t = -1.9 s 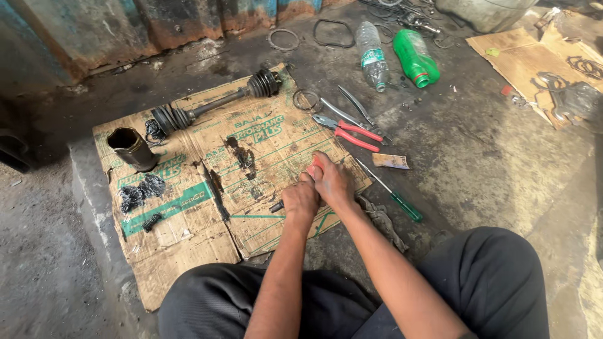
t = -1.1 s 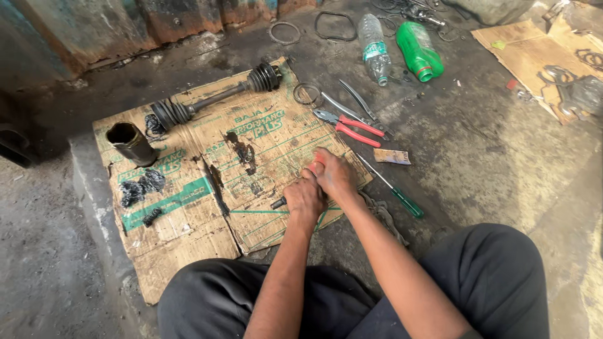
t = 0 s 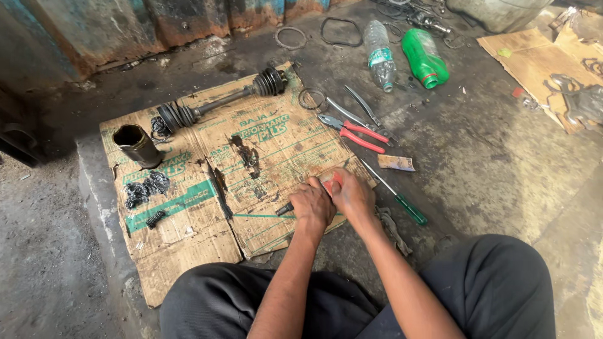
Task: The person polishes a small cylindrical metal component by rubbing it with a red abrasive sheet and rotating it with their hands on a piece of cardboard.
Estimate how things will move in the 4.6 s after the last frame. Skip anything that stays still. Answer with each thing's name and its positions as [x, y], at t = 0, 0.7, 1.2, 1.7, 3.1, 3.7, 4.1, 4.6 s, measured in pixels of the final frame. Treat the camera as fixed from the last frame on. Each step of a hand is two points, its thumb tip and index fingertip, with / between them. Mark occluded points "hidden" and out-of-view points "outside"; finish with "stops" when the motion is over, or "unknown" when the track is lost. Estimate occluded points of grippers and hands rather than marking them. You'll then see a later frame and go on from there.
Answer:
red abrasive sheet: [333, 184] [323, 174] [344, 174] [330, 178] [335, 181] [330, 172] [330, 167] [337, 180]
right hand: [332, 181]/[335, 168] [325, 174]/[322, 162] [335, 176]/[345, 162] [327, 176]/[328, 160] [337, 182]/[333, 172] [329, 172]/[328, 163] [328, 173]/[326, 161] [332, 179]/[335, 167]

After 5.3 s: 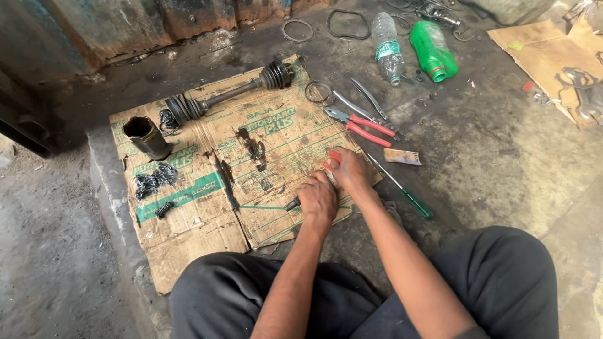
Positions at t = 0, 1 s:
red abrasive sheet: [333, 159] [342, 177]
right hand: [331, 163]/[333, 155] [339, 174]/[346, 164]

